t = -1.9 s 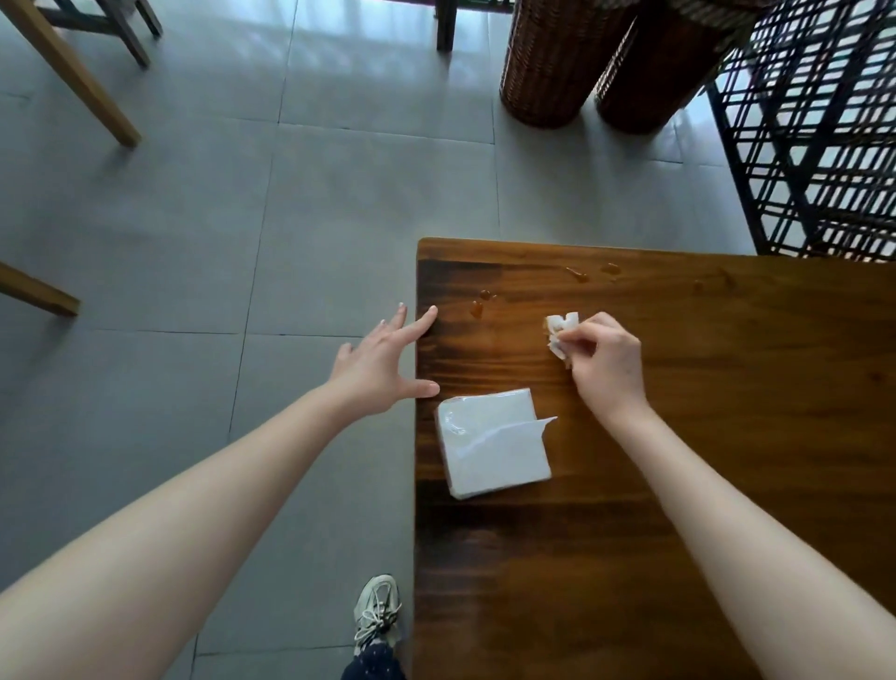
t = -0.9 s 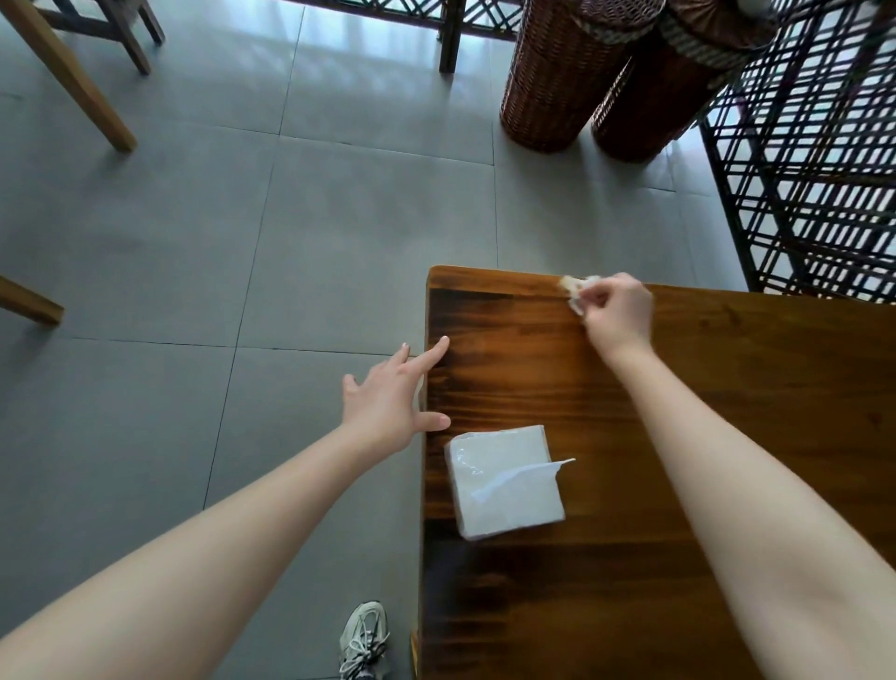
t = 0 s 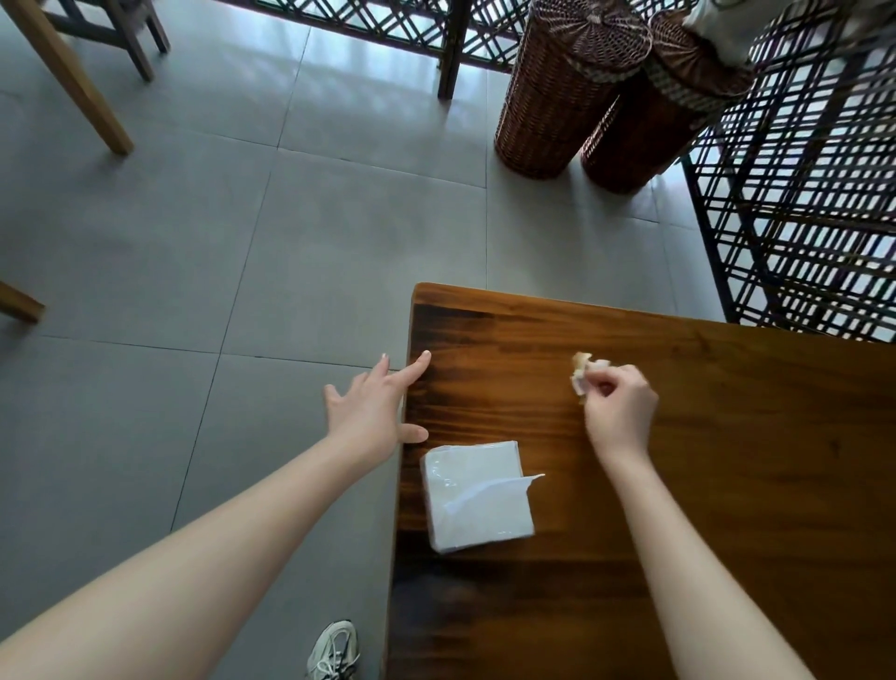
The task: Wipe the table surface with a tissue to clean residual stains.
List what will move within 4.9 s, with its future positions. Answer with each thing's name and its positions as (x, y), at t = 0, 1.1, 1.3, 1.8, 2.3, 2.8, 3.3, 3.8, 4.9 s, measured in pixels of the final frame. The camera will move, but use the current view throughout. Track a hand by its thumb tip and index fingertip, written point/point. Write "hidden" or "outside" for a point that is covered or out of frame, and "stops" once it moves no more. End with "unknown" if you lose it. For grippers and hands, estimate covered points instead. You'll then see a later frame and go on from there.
crumpled stained tissue: (584, 372) (556, 321) (566, 388) (578, 368) (703, 604) outside outside (806, 674) (799, 446)
left hand: (425, 425)/(427, 344) (424, 428)/(426, 346) (425, 426)/(426, 345) (414, 414)/(419, 353) (515, 555)/(515, 485) outside outside outside/(670, 614) (713, 494)/(698, 437)
right hand: (582, 380)/(583, 373) (560, 318)/(559, 319) (572, 394)/(569, 386) (587, 368)/(586, 363) (715, 613)/(708, 599) outside outside outside/(814, 664) (813, 452)/(801, 446)

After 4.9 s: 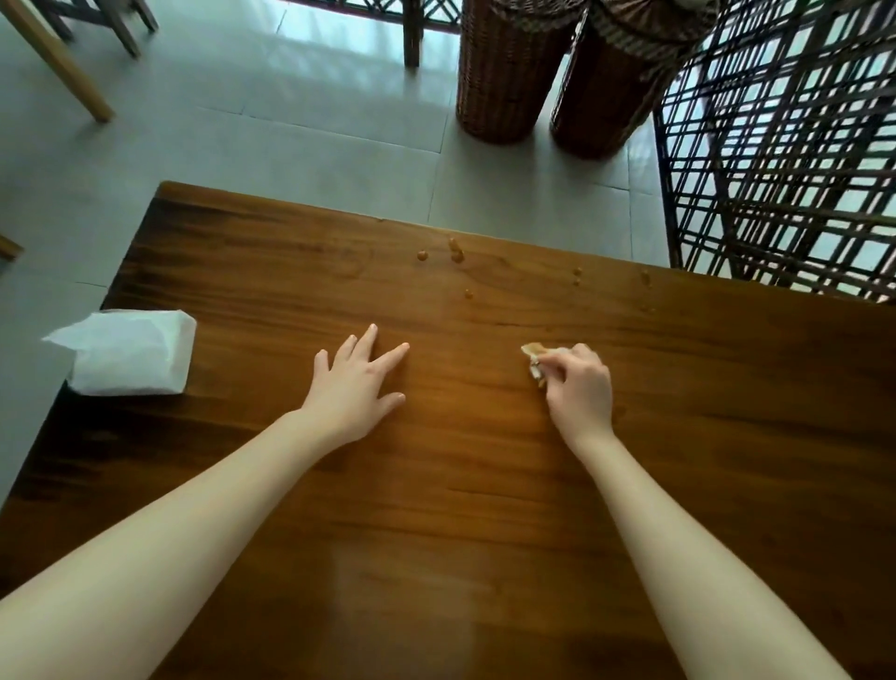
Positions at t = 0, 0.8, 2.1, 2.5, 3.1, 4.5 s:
crumpled stained tissue: (536, 359) (464, 258) (378, 243) (418, 224) (587, 318) (596, 266)
left hand: (405, 388)/(406, 335) (390, 396)/(410, 328) stops
right hand: (547, 365)/(540, 360) (476, 257)/(471, 258) (403, 246)/(387, 245) (441, 232)/(428, 227) (599, 324)/(591, 317) (605, 268)/(601, 266)

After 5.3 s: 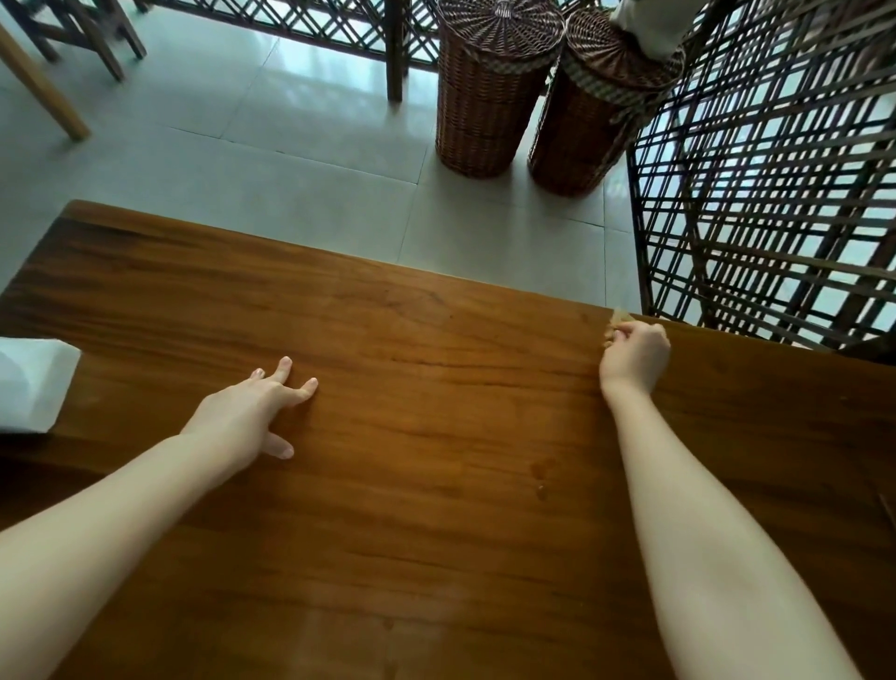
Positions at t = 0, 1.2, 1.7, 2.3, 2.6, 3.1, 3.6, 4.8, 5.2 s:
crumpled stained tissue: (616, 325) (547, 406) (628, 441) (594, 469) (473, 527) (455, 608) (465, 633) outside outside
left hand: (284, 448)/(317, 370) (315, 450)/(361, 376) (417, 491)/(464, 420) (418, 494)/(462, 419) (384, 528)/(419, 444) (299, 677)/(339, 565) outside outside outside
right hand: (623, 332)/(621, 328) (555, 422)/(550, 407) (633, 456)/(634, 442) (601, 490)/(600, 470) (481, 555)/(472, 533) (467, 634)/(461, 614) (471, 651)/(471, 632) outside outside

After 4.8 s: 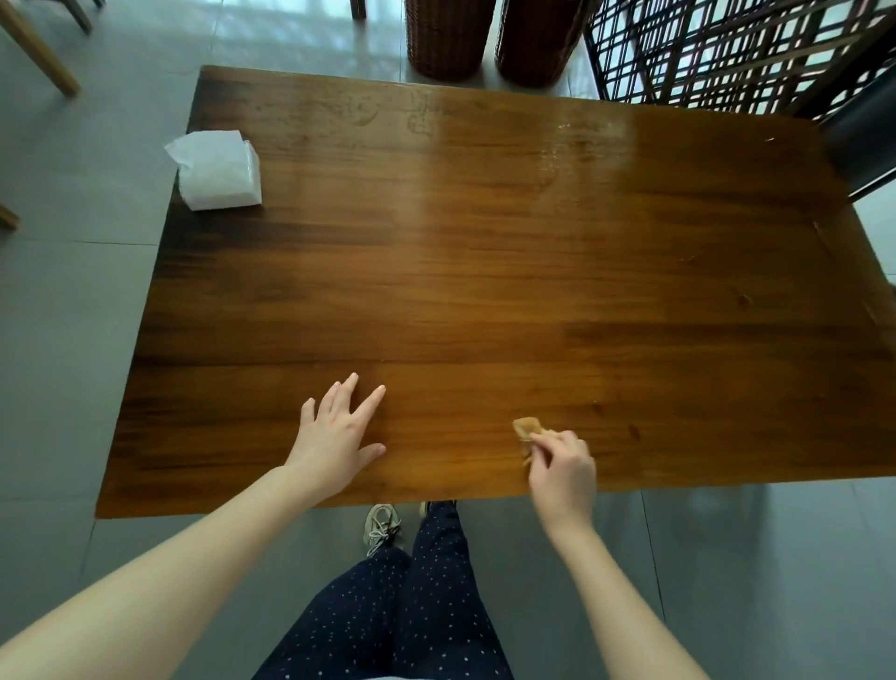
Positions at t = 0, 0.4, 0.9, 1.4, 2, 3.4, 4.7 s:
crumpled stained tissue: (528, 432) (449, 448) (550, 383) (664, 429) (622, 385) (670, 302) (753, 283)
left hand: (385, 439)/(379, 377) (385, 442)/(386, 382) (386, 426)/(386, 369) (468, 415)/(472, 361) (507, 403)/(507, 351) (546, 302)/(545, 260) (660, 294)/(646, 257)
right hand: (536, 450)/(530, 437) (459, 468)/(448, 455) (556, 398)/(550, 392) (672, 442)/(666, 436) (630, 398)/(625, 386) (677, 310)/(676, 305) (760, 297)/(754, 288)

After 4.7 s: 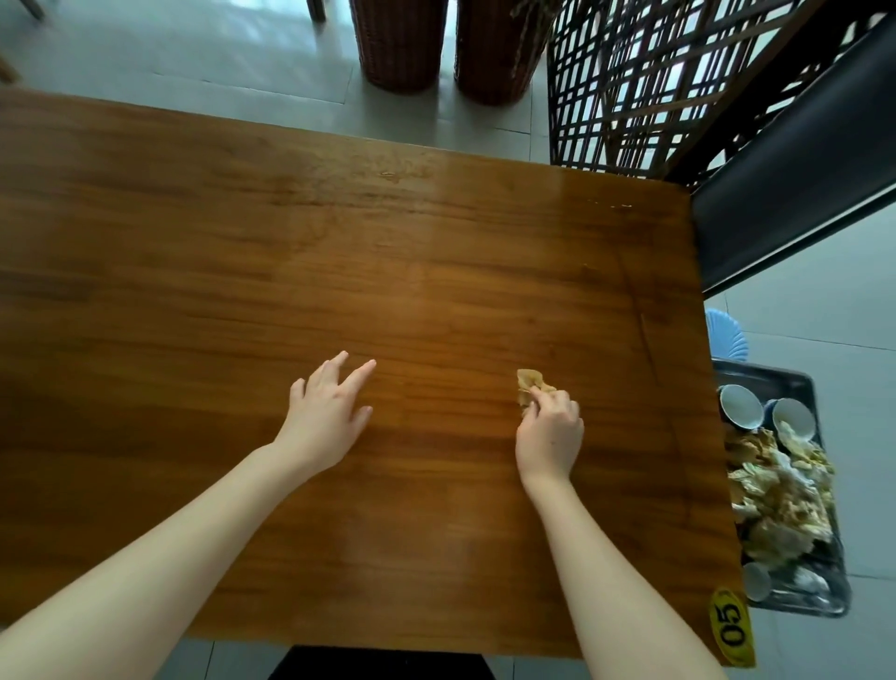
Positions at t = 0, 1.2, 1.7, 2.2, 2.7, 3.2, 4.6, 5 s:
crumpled stained tissue: (531, 386) (598, 524) (539, 550) (641, 577) (701, 570) (627, 526) (699, 412) (641, 438)
left hand: (370, 399)/(370, 350) (421, 457)/(439, 408) (460, 469)/(475, 418) (512, 516)/(534, 465) (557, 526)/(583, 476) (567, 494)/(583, 443) (574, 432)/(579, 381) (563, 423)/(565, 374)
right hand: (533, 405)/(534, 392) (605, 544)/(604, 528) (537, 577)/(540, 558) (637, 605)/(638, 588) (703, 593)/(703, 577) (631, 549)/(629, 534) (714, 425)/(704, 416) (658, 458)/(651, 445)

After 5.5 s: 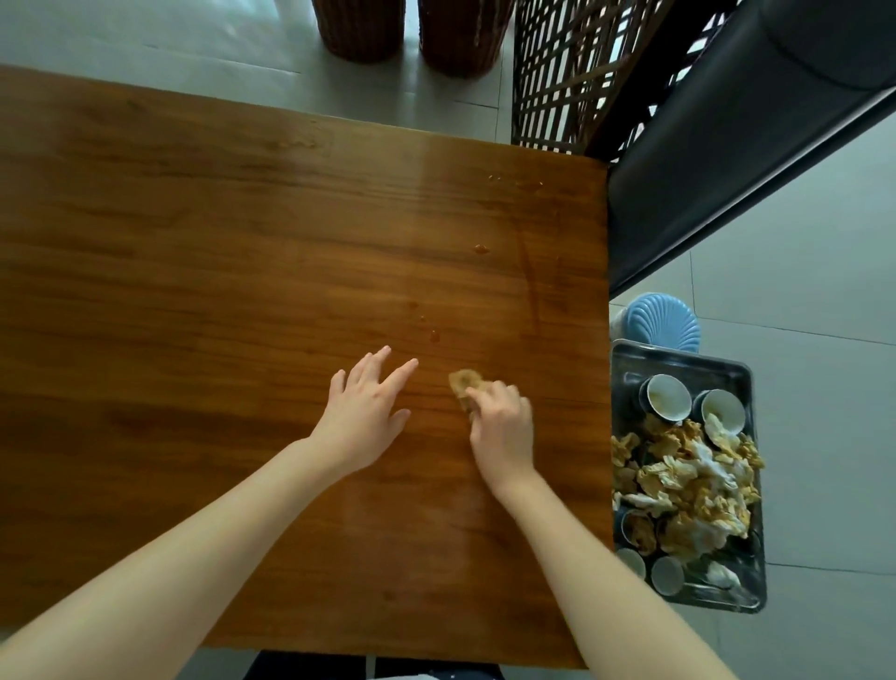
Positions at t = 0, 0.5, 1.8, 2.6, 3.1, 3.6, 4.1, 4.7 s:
crumpled stained tissue: (465, 386) (529, 323) (527, 281) (458, 245) (528, 211) (560, 183) (485, 185) (428, 305)
left hand: (409, 402)/(414, 348) (375, 401)/(378, 348) (361, 356)/(365, 304) (406, 316)/(410, 269) (409, 283)/(410, 238) (427, 259)/(422, 208) (402, 257)/(389, 207) (388, 313)/(374, 260)
right hand: (480, 409)/(471, 395) (533, 333)/(533, 325) (529, 289)/(528, 289) (463, 266)/(455, 262) (530, 216)/(529, 214) (567, 184)/(568, 184) (495, 189)/(492, 188) (439, 316)/(434, 315)

